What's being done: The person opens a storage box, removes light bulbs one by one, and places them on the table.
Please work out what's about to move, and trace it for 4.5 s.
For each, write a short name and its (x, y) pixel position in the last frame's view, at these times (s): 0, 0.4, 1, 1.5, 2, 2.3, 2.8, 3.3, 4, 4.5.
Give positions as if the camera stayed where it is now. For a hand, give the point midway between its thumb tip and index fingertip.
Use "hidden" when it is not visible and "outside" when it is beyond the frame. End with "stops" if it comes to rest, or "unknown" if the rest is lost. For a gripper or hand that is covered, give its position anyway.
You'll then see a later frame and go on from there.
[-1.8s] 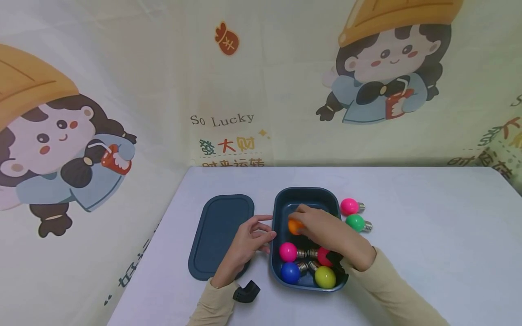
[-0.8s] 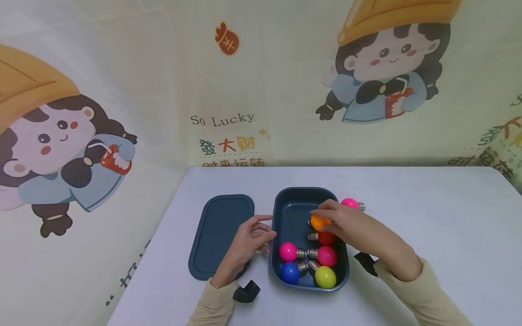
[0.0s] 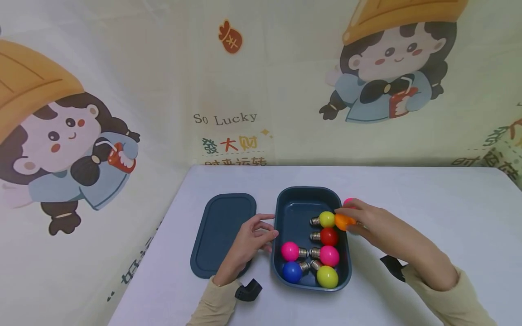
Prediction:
orange light bulb: (345, 221) (354, 227) (360, 236) (363, 239) stops
right hand: (344, 228) (351, 232) (358, 243) (360, 247) (362, 248) (362, 248) (360, 247) (357, 241) (333, 237) (315, 238)

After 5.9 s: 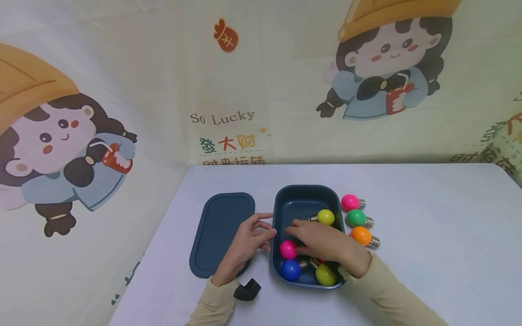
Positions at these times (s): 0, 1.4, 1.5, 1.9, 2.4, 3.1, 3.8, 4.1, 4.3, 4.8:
pink light bulb: (289, 249) (289, 248) (291, 248) (298, 246) (308, 243) (330, 237) (349, 238) (356, 239) (359, 240) (365, 246)
right hand: (289, 247) (288, 253) (289, 253) (295, 252) (308, 250) (332, 247) (349, 247) (355, 247) (359, 249) (365, 257)

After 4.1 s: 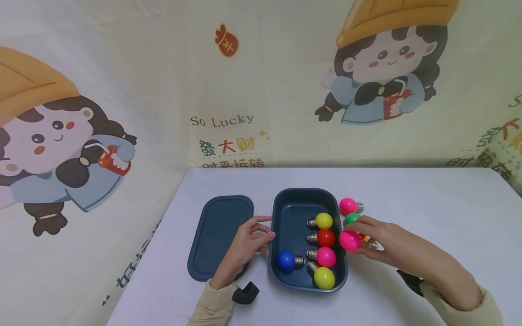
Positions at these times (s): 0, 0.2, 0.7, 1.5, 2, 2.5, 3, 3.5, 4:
pink light bulb: (352, 241) (355, 242) (361, 248) (362, 254) (361, 259) (363, 260) (363, 255) stops
right hand: (352, 249) (355, 252) (361, 259) (363, 264) (362, 268) (366, 270) (365, 265) (356, 257) (332, 248)

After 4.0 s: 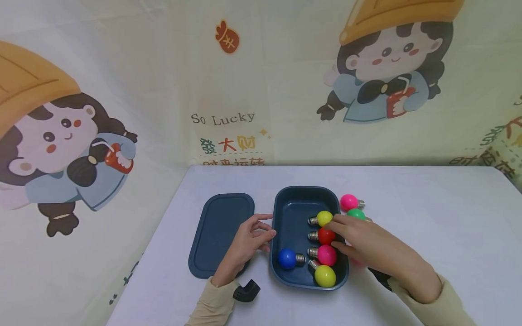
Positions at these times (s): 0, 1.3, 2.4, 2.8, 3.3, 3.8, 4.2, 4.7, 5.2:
blue light bulb: (290, 259) (290, 259) (287, 260) (287, 260) (285, 259) (285, 259) (287, 256) (296, 249) (305, 247)
right hand: (332, 246) (293, 258) (288, 261) (290, 262) (287, 262) (286, 262) (289, 259) (297, 252) (306, 252)

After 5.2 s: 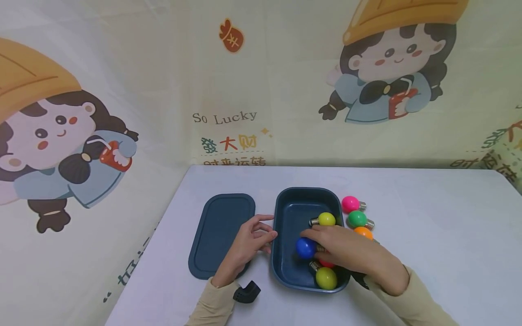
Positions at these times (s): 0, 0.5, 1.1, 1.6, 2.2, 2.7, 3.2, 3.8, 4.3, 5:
blue light bulb: (307, 247) (316, 244) (329, 242) (344, 248) (360, 254) (365, 263) (367, 272) (367, 277) stops
right hand: (308, 253) (317, 251) (333, 252) (346, 259) (362, 263) (368, 273) (370, 280) (369, 283) (371, 283) (375, 282)

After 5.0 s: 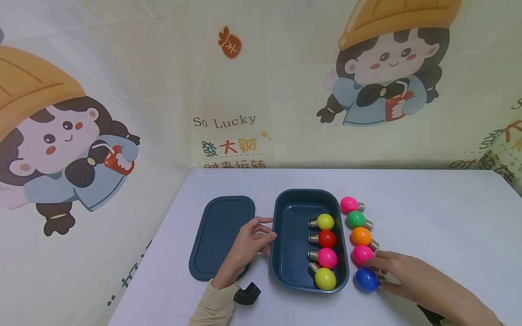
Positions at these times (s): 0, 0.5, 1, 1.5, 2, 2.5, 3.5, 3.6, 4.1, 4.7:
right hand: (375, 286) (370, 275) (358, 258) (340, 239) (328, 230) (322, 228) (318, 226) (318, 226) (316, 228) (321, 227)

